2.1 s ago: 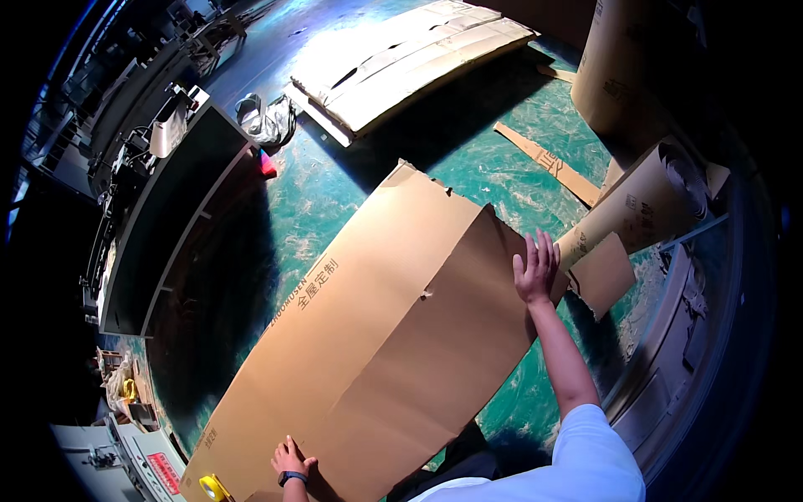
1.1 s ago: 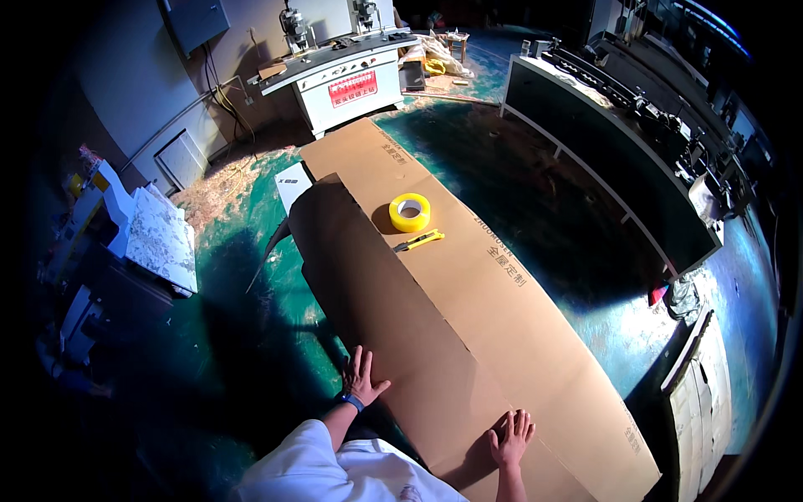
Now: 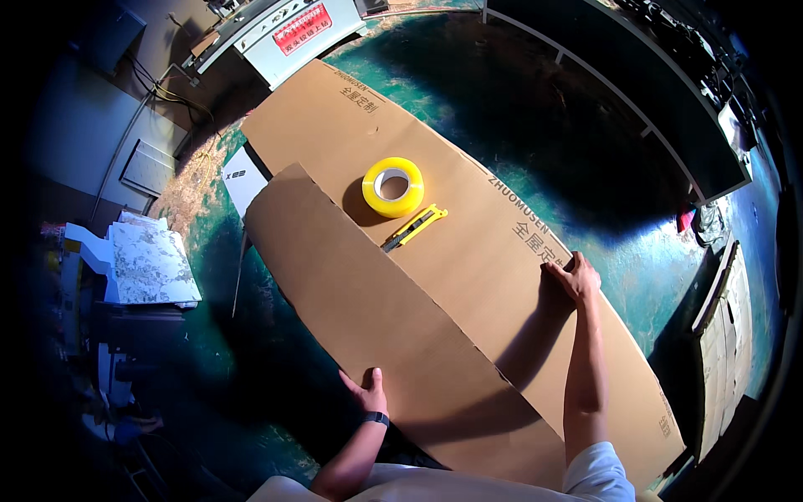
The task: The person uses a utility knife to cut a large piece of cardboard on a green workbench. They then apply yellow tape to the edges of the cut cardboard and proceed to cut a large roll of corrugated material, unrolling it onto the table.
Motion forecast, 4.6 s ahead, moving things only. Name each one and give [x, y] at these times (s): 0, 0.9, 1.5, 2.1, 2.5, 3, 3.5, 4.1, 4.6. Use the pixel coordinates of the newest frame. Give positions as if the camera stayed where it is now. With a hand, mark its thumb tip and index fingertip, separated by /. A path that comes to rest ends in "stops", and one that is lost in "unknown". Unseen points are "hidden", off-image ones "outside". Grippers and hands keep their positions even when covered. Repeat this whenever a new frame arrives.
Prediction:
yellow tape roll: [393, 187] [405, 182] [435, 305] stops
yellow and black utility knife: [414, 228] [435, 200] [415, 345] stops
large printed cardboard sheet: [439, 295] [486, 328] [565, 393] [622, 442] [615, 423] [548, 387] [508, 315] [482, 318] [515, 354]
left hand: [377, 371]/[341, 370] [426, 210]/[434, 187] [439, 433]/[465, 417] [487, 379]/[506, 360] [494, 392]/[507, 371] [468, 437]/[484, 405] [438, 415]/[465, 410] [441, 419]/[473, 415] [434, 419]/[473, 400]
right hand: [550, 266]/[573, 256] [505, 372]/[530, 354] [518, 346]/[543, 331] [612, 481]/[627, 477] [630, 482]/[630, 484] [522, 423]/[533, 397] [563, 243]/[580, 249] [565, 262]/[589, 247] [510, 417]/[531, 389]

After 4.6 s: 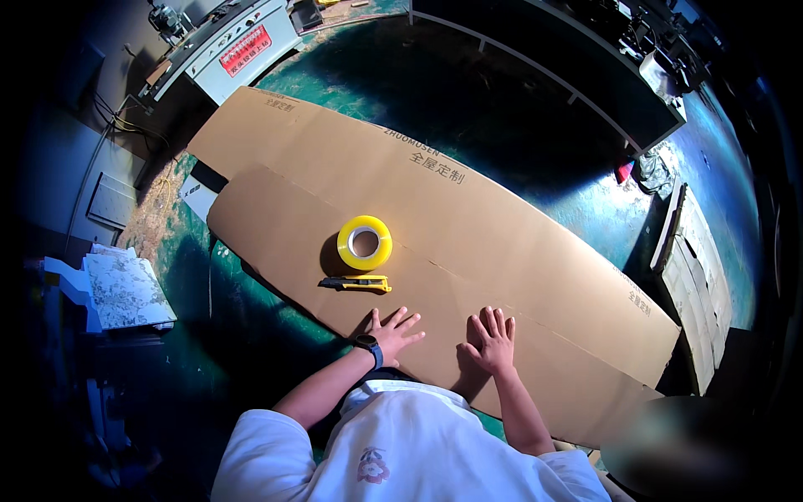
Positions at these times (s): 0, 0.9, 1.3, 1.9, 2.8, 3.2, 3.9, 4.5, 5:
yellow tape roll: [364, 242] [424, 298] [418, 277] [431, 295] [437, 289] [452, 298] [454, 270] [433, 277] [423, 297]
left hand: [393, 359]/[424, 334] [422, 287]/[428, 283] [420, 306]/[415, 288] [420, 319]/[428, 295] [441, 314]/[430, 286] [442, 316]/[439, 293] [465, 302]/[441, 270] [434, 306]/[426, 291] [414, 318]/[410, 308]
right hand: [464, 345]/[477, 316] [467, 313]/[487, 286] [467, 312]/[487, 284] unknown

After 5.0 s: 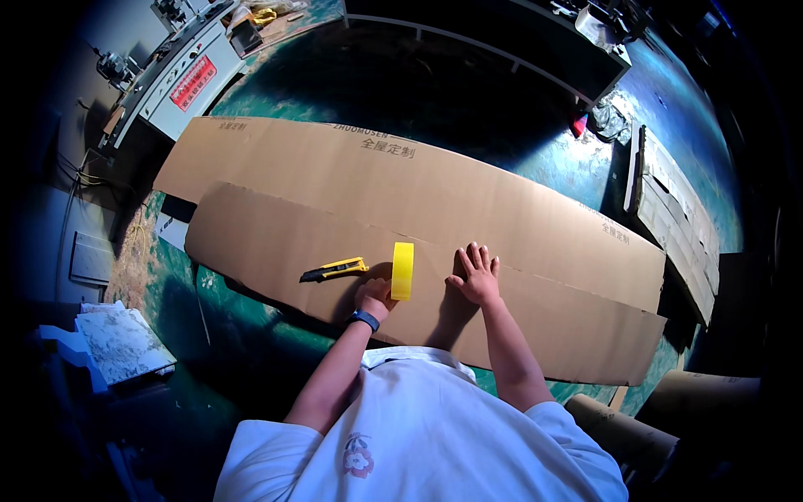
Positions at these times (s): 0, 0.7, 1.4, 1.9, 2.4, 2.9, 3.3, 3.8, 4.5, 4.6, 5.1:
yellow tape roll: [401, 271] [403, 261] [407, 285] [394, 290] [386, 281] [390, 284] [399, 284] [398, 293] [409, 285] stops
left hand: [399, 295]/[393, 287] [410, 288]/[400, 271] [424, 310]/[412, 288] [404, 308]/[401, 283] [399, 290]/[389, 265] [408, 292]/[396, 269] [408, 289]/[394, 266] [413, 311]/[401, 280] [422, 311]/[409, 291] stops

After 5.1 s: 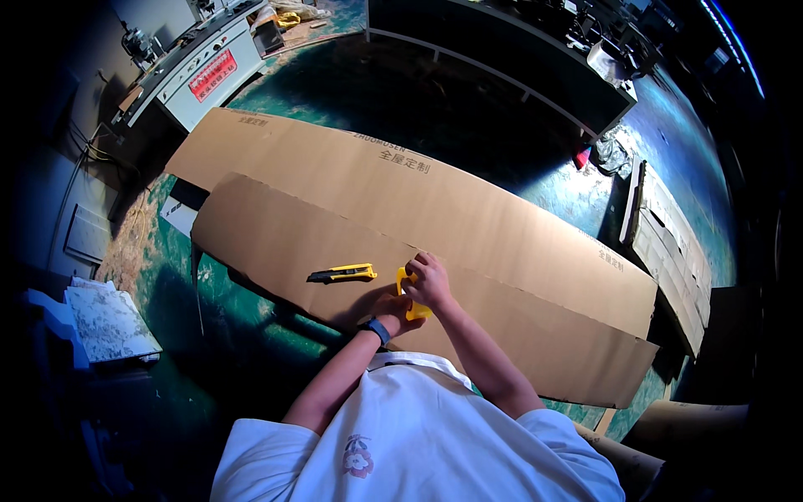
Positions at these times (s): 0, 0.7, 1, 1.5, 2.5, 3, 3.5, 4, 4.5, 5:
yellow tape roll: [413, 292] [416, 296] [413, 281] [431, 265] [424, 267] [410, 314] [386, 368] [387, 371] [392, 366] [397, 361]
yellow and black utility knife: [341, 274] [341, 274] [341, 274] [341, 274] [341, 274] [341, 274] [341, 274] [341, 274] [342, 272] [435, 367]
left hand: [422, 320]/[412, 303] [409, 321]/[407, 303] [409, 301]/[400, 287] [434, 294]/[425, 284] [422, 306]/[425, 278] [378, 327]/[401, 303] [374, 331]/[402, 302] [470, 218]/[461, 189] [404, 368]/[414, 347] [391, 353]/[385, 343]
right hand: [406, 281]/[410, 273] [422, 281]/[423, 276] [435, 275]/[442, 271] [476, 156]/[478, 154] [436, 246]/[443, 249] [422, 295]/[420, 311] [392, 351]/[393, 368] [423, 375]/[433, 376] [349, 283]/[348, 272] [437, 375]/[437, 380]

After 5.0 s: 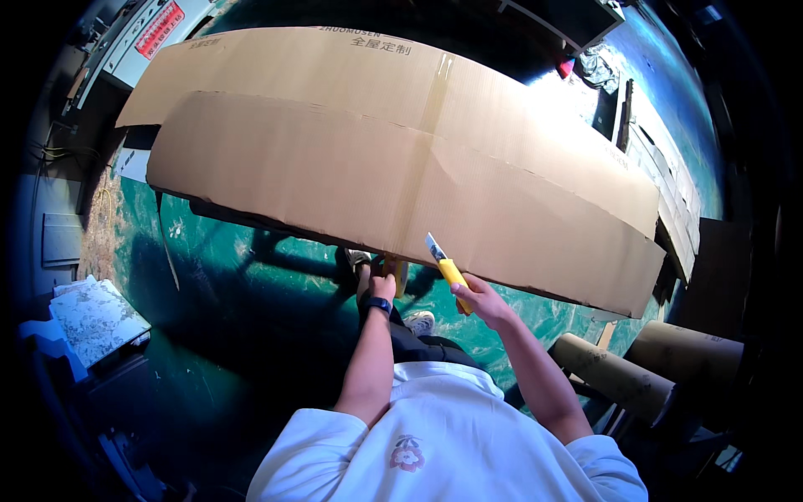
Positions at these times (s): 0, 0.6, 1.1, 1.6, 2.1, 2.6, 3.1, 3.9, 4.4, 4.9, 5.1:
yellow tape roll: [397, 276] [360, 306] [523, 264] [588, 266] [584, 257] [593, 290] [544, 313] [551, 314] [539, 319] [522, 337] [512, 368]
yellow and black utility knife: [449, 274] [405, 291] [485, 202] [485, 202] [485, 202] [485, 202] [485, 202] [450, 190] [589, 323] [553, 321] [556, 305]
left hand: [389, 267]/[381, 257] [355, 284]/[354, 282] [523, 252]/[517, 233] [594, 269]/[579, 255] [595, 275]/[579, 266] [540, 285]/[563, 261] [587, 283]/[591, 252] [555, 319]/[546, 312] [540, 294]/[531, 290] [521, 325]/[515, 318] [513, 352]/[508, 345]
right hand: [451, 284]/[450, 291] [411, 302]/[421, 304] [529, 249]/[533, 245] [585, 144]/[584, 142] [595, 158]/[589, 162] [599, 281]/[589, 286] [546, 319]/[549, 318] [461, 211]/[448, 195] [594, 331]/[589, 323] [559, 331]/[559, 318] [559, 317]/[562, 306]

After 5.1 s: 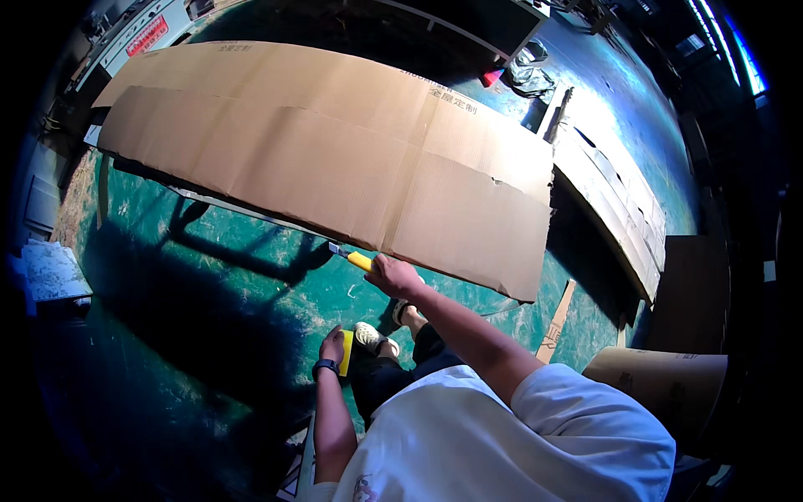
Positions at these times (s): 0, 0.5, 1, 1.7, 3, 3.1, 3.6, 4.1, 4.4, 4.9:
yellow tape roll: [344, 353] [457, 251] [505, 221] [498, 258] [424, 332] [417, 336] [411, 287] [418, 228] stops
yellow and black utility knife: [356, 259] [413, 200] [413, 200] [413, 200] [462, 327] [457, 326] [416, 238] stops
large printed cardboard sheet: [301, 132] [301, 132] [301, 132] [301, 132] [301, 132] [301, 132] [301, 132] [329, 168] [336, 173] [349, 178]
left hand: [341, 331]/[340, 324] [460, 228]/[462, 217] [524, 222]/[490, 207] [507, 252]/[486, 246] [427, 320]/[425, 310] [417, 325]/[413, 321] [435, 287]/[407, 275] [482, 322]/[471, 340] [470, 327]/[469, 341] [467, 316]/[452, 325]
right hand: [367, 277]/[378, 267] [476, 222]/[468, 223] [508, 115]/[511, 116] [480, 164]/[490, 150] [447, 315]/[454, 326] [440, 317]/[449, 327] [432, 235]/[432, 206] [525, 182]/[533, 178] [518, 176]/[523, 179] [520, 175]/[510, 169]

